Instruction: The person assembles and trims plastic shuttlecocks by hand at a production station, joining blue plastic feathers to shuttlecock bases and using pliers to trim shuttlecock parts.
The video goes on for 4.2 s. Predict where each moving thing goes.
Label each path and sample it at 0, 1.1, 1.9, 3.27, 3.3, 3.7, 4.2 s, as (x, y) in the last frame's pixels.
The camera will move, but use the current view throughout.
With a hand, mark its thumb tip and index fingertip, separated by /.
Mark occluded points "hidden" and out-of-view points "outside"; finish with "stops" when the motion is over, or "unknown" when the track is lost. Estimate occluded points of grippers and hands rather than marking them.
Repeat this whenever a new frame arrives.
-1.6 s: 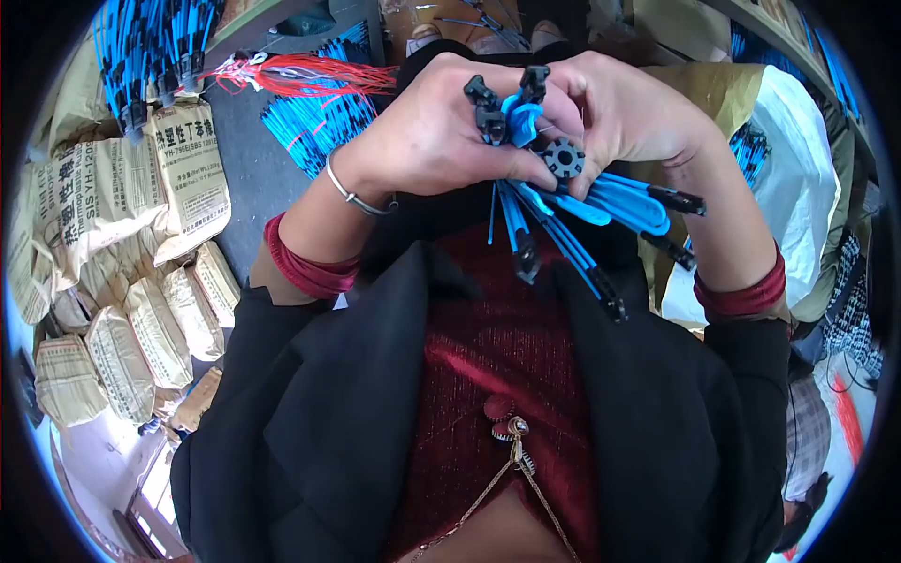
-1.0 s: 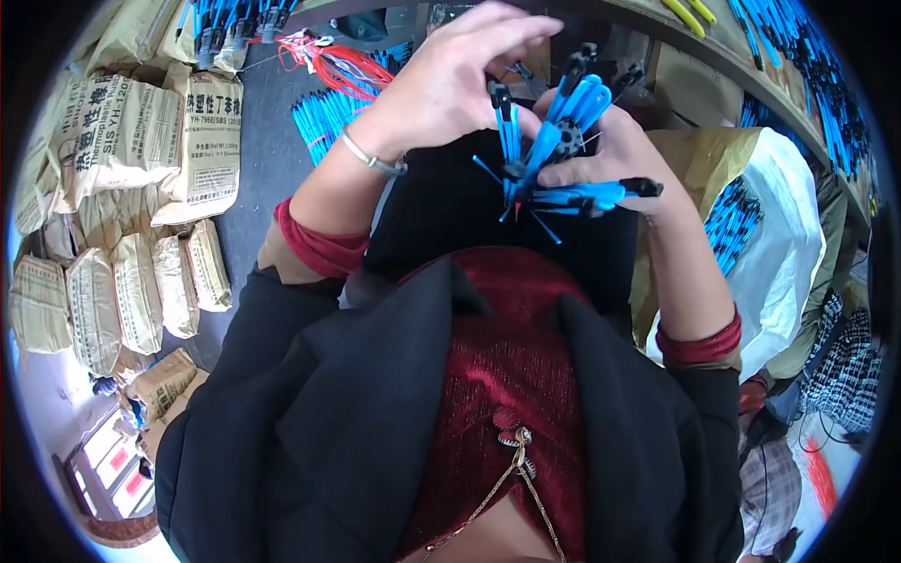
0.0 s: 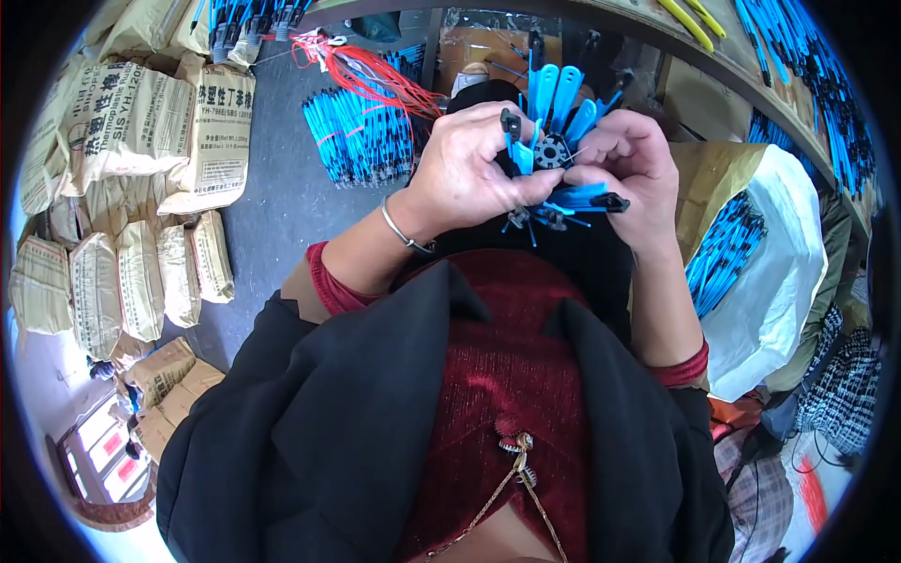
blue rib assembly with gray hub: (555, 152) (577, 156) (559, 132) (570, 154) (568, 153) (555, 140) (570, 181)
yellow-handled pliers: (688, 17) (688, 17) (688, 17) (666, 192) (664, 191) (618, 195) (603, 263)
left hand: (554, 179)/(538, 142) (570, 179)/(553, 143) (571, 158)/(569, 132) (574, 206)/(582, 157) (572, 207)/(581, 158) (563, 189)/(565, 138) (548, 235)/(576, 192)
right hand: (573, 169)/(591, 128) (574, 183)/(560, 152) (588, 168)/(582, 149) (666, 194)/(648, 177) (663, 194)/(645, 177) (621, 210)/(618, 179) (609, 306)/(590, 257)

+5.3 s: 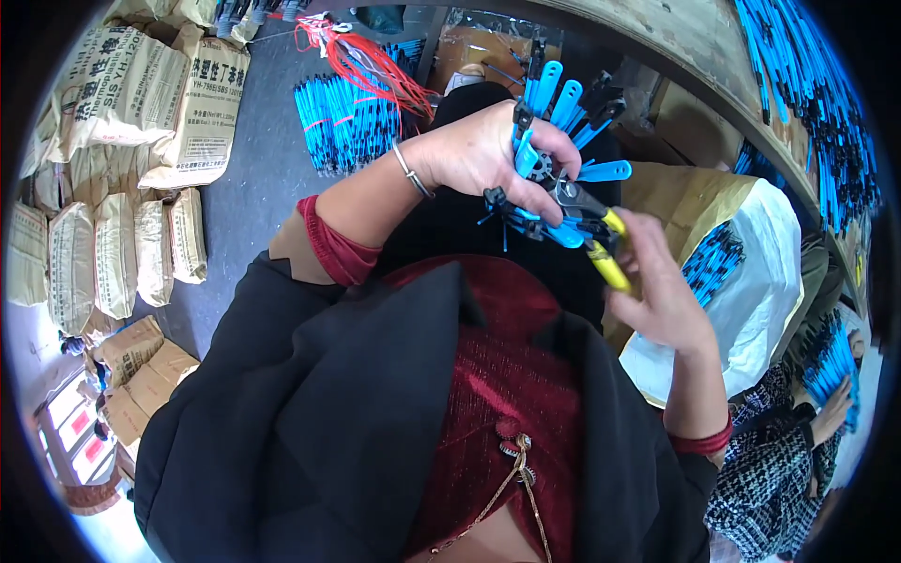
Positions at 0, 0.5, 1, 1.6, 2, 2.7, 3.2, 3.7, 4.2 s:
yellow-handled pliers: (595, 229) (603, 256) (600, 218) (609, 235) (607, 236) hidden hidden hidden hidden
left hand: (549, 225)/(570, 179) (555, 221)/(571, 179) (558, 201)/(566, 159) (553, 207)/(564, 174) (547, 212)/(564, 177) unknown
right hand: (606, 287)/(613, 226) (602, 317)/(578, 242) (623, 262)/(606, 191) (610, 269)/(608, 256) (615, 268)/(615, 261) (794, 110)/(801, 74) outside unknown

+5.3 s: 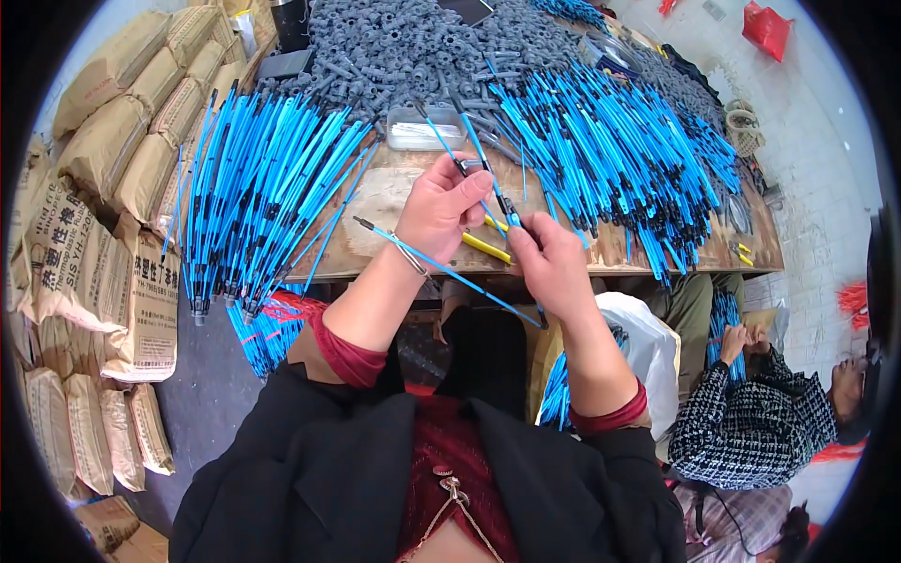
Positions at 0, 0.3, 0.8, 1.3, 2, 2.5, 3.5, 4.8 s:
bunch of blue ribs with black tips: (479, 204) (472, 209) (451, 215) (458, 205) (454, 210) (452, 201) (447, 204) (445, 204)
left hand: (474, 174)/(481, 165) (470, 157)/(470, 149) (444, 183)/(456, 185) (436, 155)/(451, 152) (439, 163)/(455, 163) (433, 164)/(446, 153) (431, 165)/(448, 162) (429, 167)/(437, 157)
right hand: (517, 227)/(522, 232) (506, 203)/(511, 204) (551, 107)/(567, 104) (489, 206)/(498, 205) (608, 95)/(620, 97) (510, 139)/(517, 130) (481, 211)/(489, 210) (490, 203)/(495, 196)

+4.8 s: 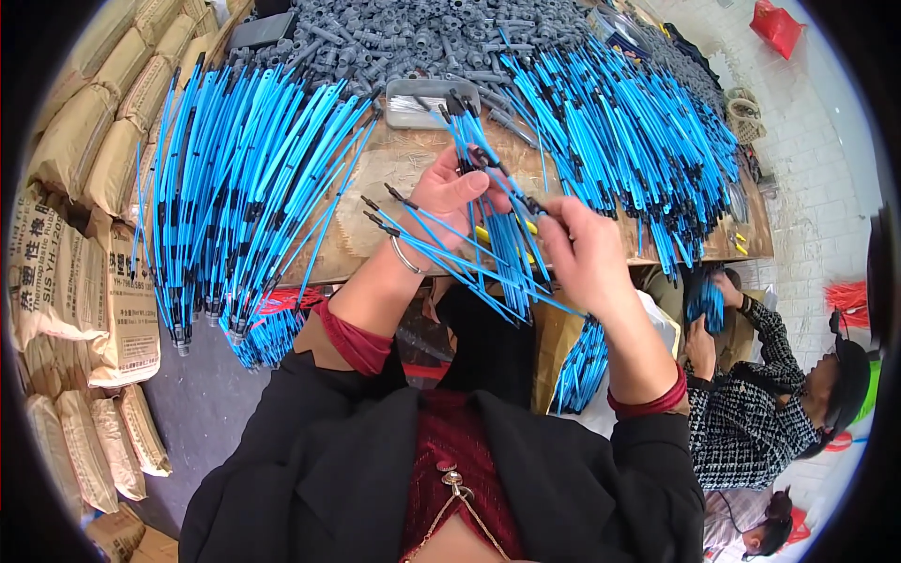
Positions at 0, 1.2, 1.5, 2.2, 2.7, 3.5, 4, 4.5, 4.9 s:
bunch of blue ribs with black tips: (490, 218) (498, 224) (491, 223) (490, 209) (479, 211) (488, 500) (435, 343) (412, 294) (396, 338)
single blue rib with black joints: hidden hidden hidden hidden hidden hidden hidden (553, 126) (526, 245)
left hand: (474, 171)/(482, 158) (474, 161)/(489, 154) (482, 161)/(486, 148) (472, 153)/(488, 152) (461, 159)/(478, 159) (515, 510)/(527, 489) (461, 337)/(467, 315) (430, 292)/(433, 280) (395, 302)/(403, 296)
right hand: (544, 220)/(547, 210) (658, 170)/(643, 165) (693, 144)/(692, 129) (602, 125)/(590, 96) (624, 67)/(633, 63) (504, 503)/(494, 487) (609, 245)/(610, 226) (578, 127)/(587, 118) (564, 278)/(572, 247)

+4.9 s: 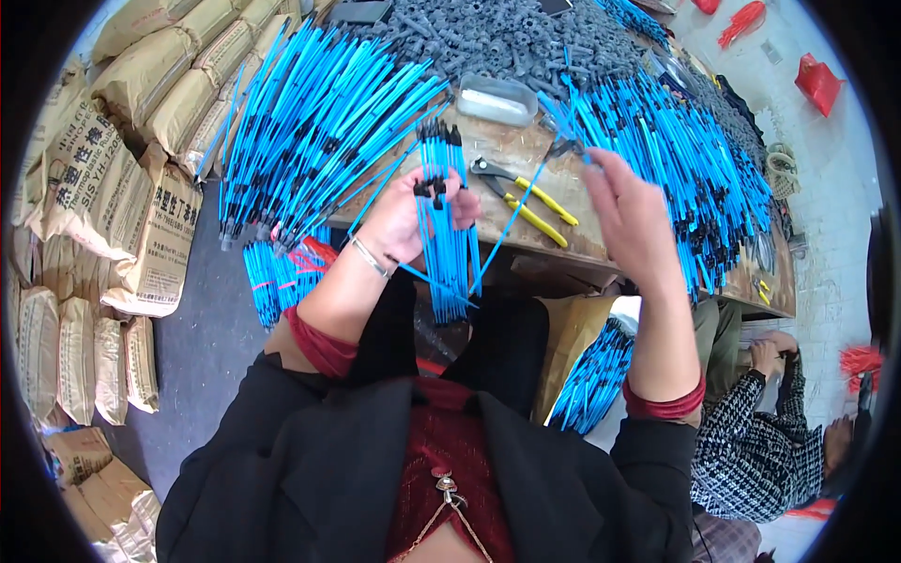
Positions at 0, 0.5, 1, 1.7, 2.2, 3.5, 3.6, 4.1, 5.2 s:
bunch of blue ribs with black tips: (445, 218) (456, 243) (453, 241) (452, 236) (438, 234) (477, 250) (477, 253) (458, 263) (449, 295)
single blue rib with black joints: (560, 145) (505, 257) (540, 264) (487, 331) (553, 309) (523, 262) (524, 264) (514, 279) hidden
left hand: (453, 184)/(459, 184) (472, 219)/(473, 208) (466, 211)/(474, 203) (457, 227)/(470, 215) (428, 183)/(443, 181) (501, 234)/(508, 223) (498, 235)/(506, 223) (477, 229)/(487, 218) (479, 283)/(486, 279)
right hand: (587, 169)/(595, 156) (515, 240)/(504, 236) (544, 263)/(526, 264) (502, 338)/(509, 341) (576, 328)/(572, 336) (527, 279)/(516, 282) (531, 278)/(519, 282) (544, 290)/(520, 280) (472, 238)/(465, 204)

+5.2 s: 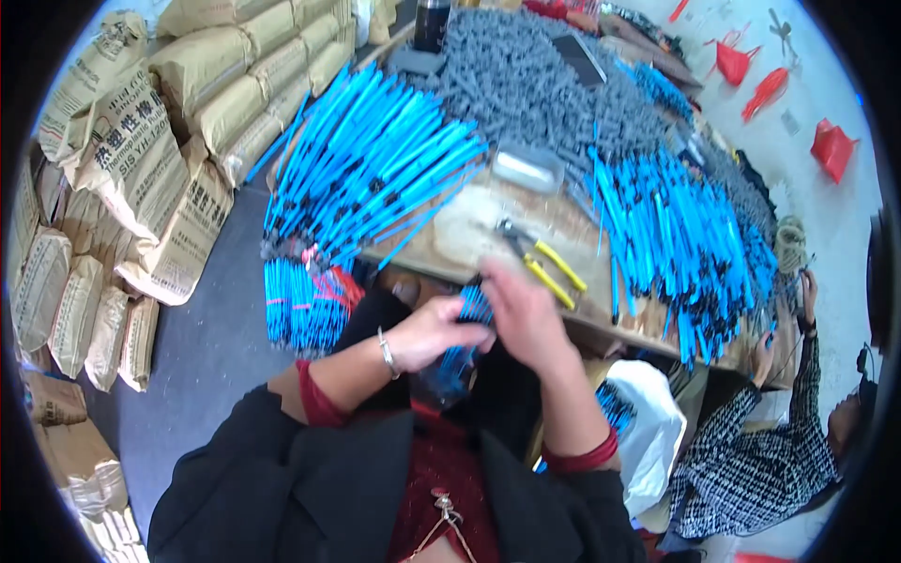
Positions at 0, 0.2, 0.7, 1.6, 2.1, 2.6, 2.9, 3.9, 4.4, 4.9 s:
yellow-handled pliers: (541, 259) (541, 259) (541, 259) (545, 248) (563, 248) stops
bunch of blue ribs with black tips: (462, 338) (458, 339) (458, 303) (466, 298) (472, 273) (478, 276) (475, 281) (480, 286) stops
left hand: (487, 331)/(493, 329) (480, 328)/(486, 325) (470, 305)/(478, 299) (481, 289)/(490, 283) (484, 272)/(495, 266) (491, 270)/(501, 267) (488, 279)/(499, 277) (491, 290)/(501, 286) stops
right hand: (487, 292)/(485, 264) (488, 290)/(496, 277) (479, 282)/(487, 278) (547, 267)/(555, 246) (528, 162)/(529, 160) (536, 161)/(538, 161) (542, 224)/(533, 230) (541, 285)/(534, 266) (538, 283)/(530, 264) (541, 277)/(536, 258)

